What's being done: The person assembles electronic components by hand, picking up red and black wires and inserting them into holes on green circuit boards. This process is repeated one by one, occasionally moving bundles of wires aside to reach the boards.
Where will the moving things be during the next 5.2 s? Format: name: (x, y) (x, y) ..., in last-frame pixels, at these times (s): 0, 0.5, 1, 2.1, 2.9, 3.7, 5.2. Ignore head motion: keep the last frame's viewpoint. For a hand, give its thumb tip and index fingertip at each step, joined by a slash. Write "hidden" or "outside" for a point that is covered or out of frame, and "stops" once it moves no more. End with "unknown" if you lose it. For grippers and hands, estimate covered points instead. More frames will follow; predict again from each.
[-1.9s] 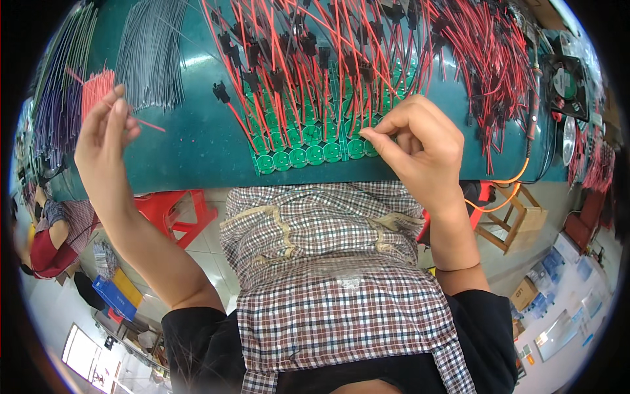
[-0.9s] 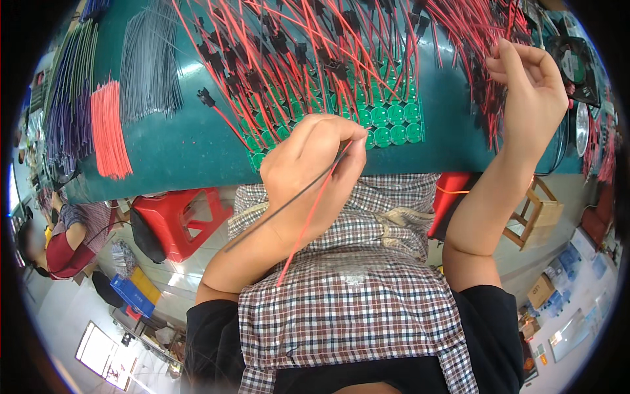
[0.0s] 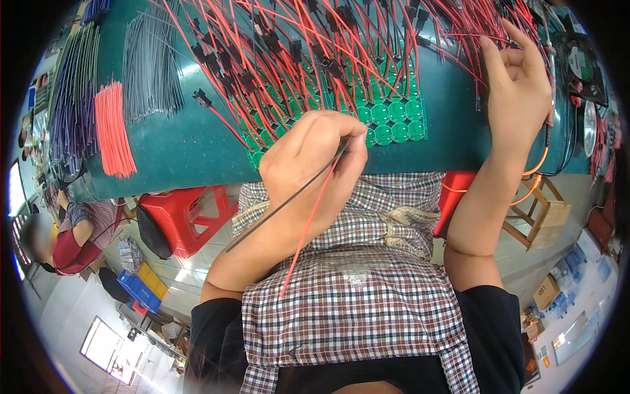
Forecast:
red and black wire pair: (313, 195) (319, 186) (330, 84) hidden hidden hidden hidden
red and black wire pair: hidden hidden hidden hidden (145, 51) (127, 109) (311, 184)
red lead with black connector: hidden hidden (496, 72) (443, 122) (439, 129) (425, 121) hidden
left hand: (354, 136)/(354, 131) (360, 135)/(356, 129) (353, 132)/(346, 115) (103, 122)/(100, 127) (151, 50)/(150, 59) (139, 97)/(141, 89) (352, 129)/(353, 123)
right hand: (483, 40)/(497, 29) (491, 47)/(494, 37) (501, 78)/(498, 62) (402, 122)/(411, 116) (400, 123)/(411, 118) (405, 125)/(418, 120) (453, 35)/(459, 31)

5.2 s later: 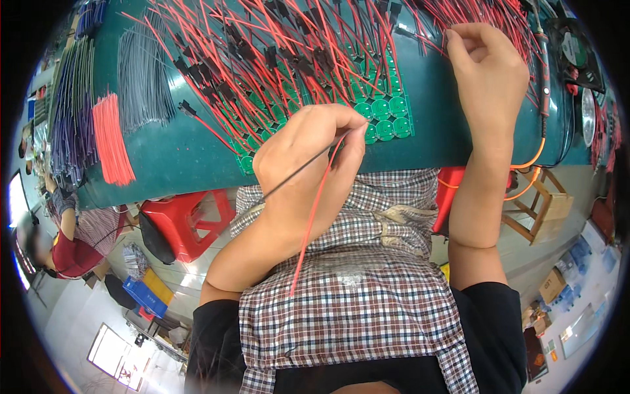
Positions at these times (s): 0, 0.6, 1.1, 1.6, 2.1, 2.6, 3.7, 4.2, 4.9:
red and black wire pair: (311, 183) (319, 193) (329, 197) (332, 102) hidden hidden hidden hidden hidden
red and black wire pair: hidden hidden hidden hidden hidden hidden hidden (139, 79) (118, 103)
red lead with black connector: hidden hidden hidden (477, 59) (454, 112) (442, 119) (440, 122) (419, 92) (395, 85)
left hand: (352, 129)/(353, 122) (355, 131)/(357, 125) (359, 125)/(355, 117) (365, 119)/(354, 101) (360, 116)/(354, 99) (286, 122)/(279, 101) (113, 142)/(110, 147) (145, 83)/(144, 87) (129, 93)/(133, 96)
right hand: (453, 35)/(459, 31) (458, 33)/(464, 31) (462, 37)/(467, 34) (464, 70)/(465, 58) (413, 114)/(421, 107) (399, 114)/(413, 112) (399, 114)/(411, 113) (386, 112)/(411, 89) (387, 115)/(401, 111)

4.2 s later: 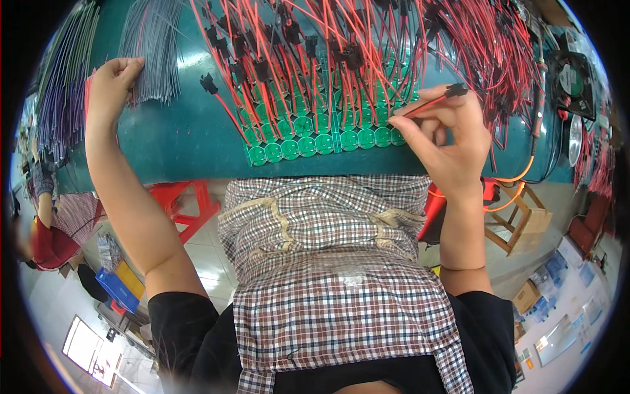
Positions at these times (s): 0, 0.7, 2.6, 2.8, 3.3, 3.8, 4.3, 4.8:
red and black wire pair: (137, 54) (112, 76) (257, 216) (259, 228) (329, 188) (336, 185) (336, 183) (374, 125)
red lead with black connector: (429, 103) (407, 94) hidden hidden hidden hidden hidden hidden
left hand: (142, 59)/(140, 64) (126, 67)/(128, 71) (340, 206)/(335, 191) (359, 194)/(365, 179) (379, 133)/(383, 128) (379, 131)/(384, 127) (379, 131)/(385, 126) (388, 124)/(390, 114)
right hand: (395, 119)/(423, 100) (395, 122)/(410, 119) (358, 203)/(360, 194) (381, 183)/(386, 177) (457, 71)/(464, 71) stops

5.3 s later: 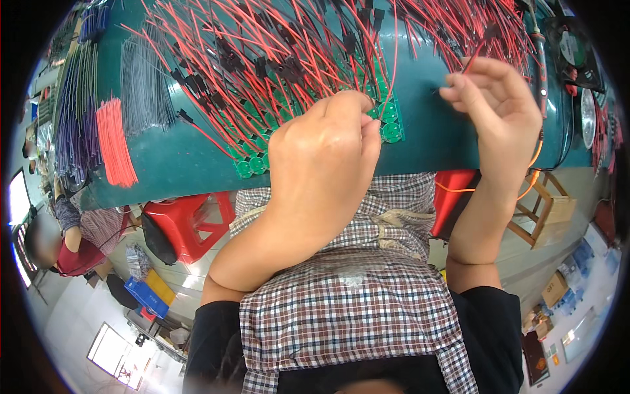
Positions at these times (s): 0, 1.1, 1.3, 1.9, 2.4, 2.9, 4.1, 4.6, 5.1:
red and black wire pair: hidden hidden hidden hidden hidden hidden (140, 95) (125, 135) (151, 181)
red lead with black connector: (474, 54) (430, 36) (432, 44) (424, 102) (452, 83) (444, 106) (392, 82) (395, 76) (395, 76)
left hand: (364, 123)/(361, 109) (308, 145)/(300, 127) (299, 145)/(291, 128) (286, 145)/(281, 129) (210, 130)/(205, 118) (114, 137)/(111, 141) (142, 84)/(143, 93) (117, 127)/(119, 119) (159, 172)/(155, 165)
right hand: (463, 74)/(465, 68) (439, 32)/(433, 36) (448, 41)/(440, 44) (405, 107)/(410, 92) (425, 90)/(435, 81) (412, 113)/(427, 103) (399, 112)/(413, 104) (443, 75)/(454, 74) (442, 39)/(453, 38)

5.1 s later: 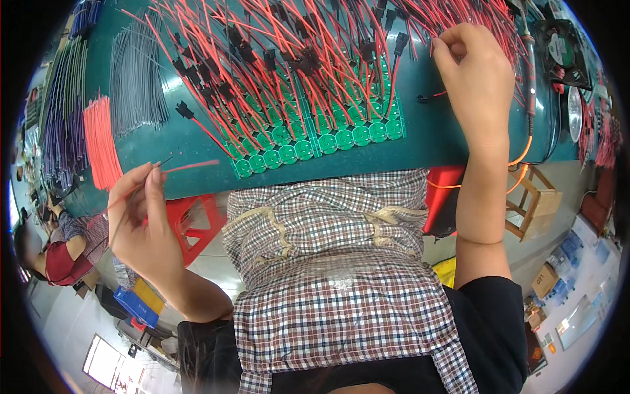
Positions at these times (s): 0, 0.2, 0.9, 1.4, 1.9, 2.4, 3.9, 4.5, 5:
red and black wire pair: (143, 184) (137, 193) (204, 206) (354, 134) (359, 135) (356, 138) (381, 83) hidden hidden
red lead with black connector: hidden hidden hidden (475, 51) (462, 47) (456, 50) (465, 57) (463, 113) (397, 165)
left hand: (151, 174)/(146, 167) (153, 178)/(148, 171) (266, 172)/(259, 158) (376, 130)/(378, 122) (375, 124)/(375, 119) (376, 129)/(379, 123) (394, 118)/(375, 115) (280, 116)/(277, 116) (111, 140)/(107, 145)
right hand: (439, 41)/(449, 41) (448, 43)/(457, 45) (452, 40)/(459, 43) (461, 66)/(464, 57) (456, 69)/(457, 57) (450, 67)/(454, 60) (450, 71)/(455, 67) (442, 116)/(447, 110) (354, 151)/(360, 143)

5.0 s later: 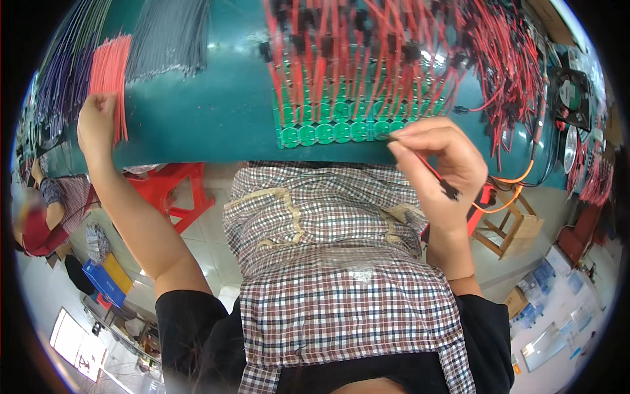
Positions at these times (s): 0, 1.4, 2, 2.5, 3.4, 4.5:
green circuit board panel: (362, 102) (362, 102) (367, 99) (393, 77) (385, 78) (385, 78)
red and black wire pair: hidden (177, 63) (184, 71) (176, 104) (248, 175) (264, 165)
red lead with black connector: (427, 165) (297, 105) (296, 73) stops
left hand: (112, 93)/(106, 99) (158, 29)/(161, 32) (219, 103)/(211, 98) (243, 114)/(237, 111) (307, 127)/(304, 122) (306, 125)/(304, 111)
right hand: (395, 144)/(405, 138) (312, 138)/(316, 137) (356, 142)/(362, 136) (377, 121)/(387, 116) (500, 59)/(503, 59) (518, 69)/(520, 65)

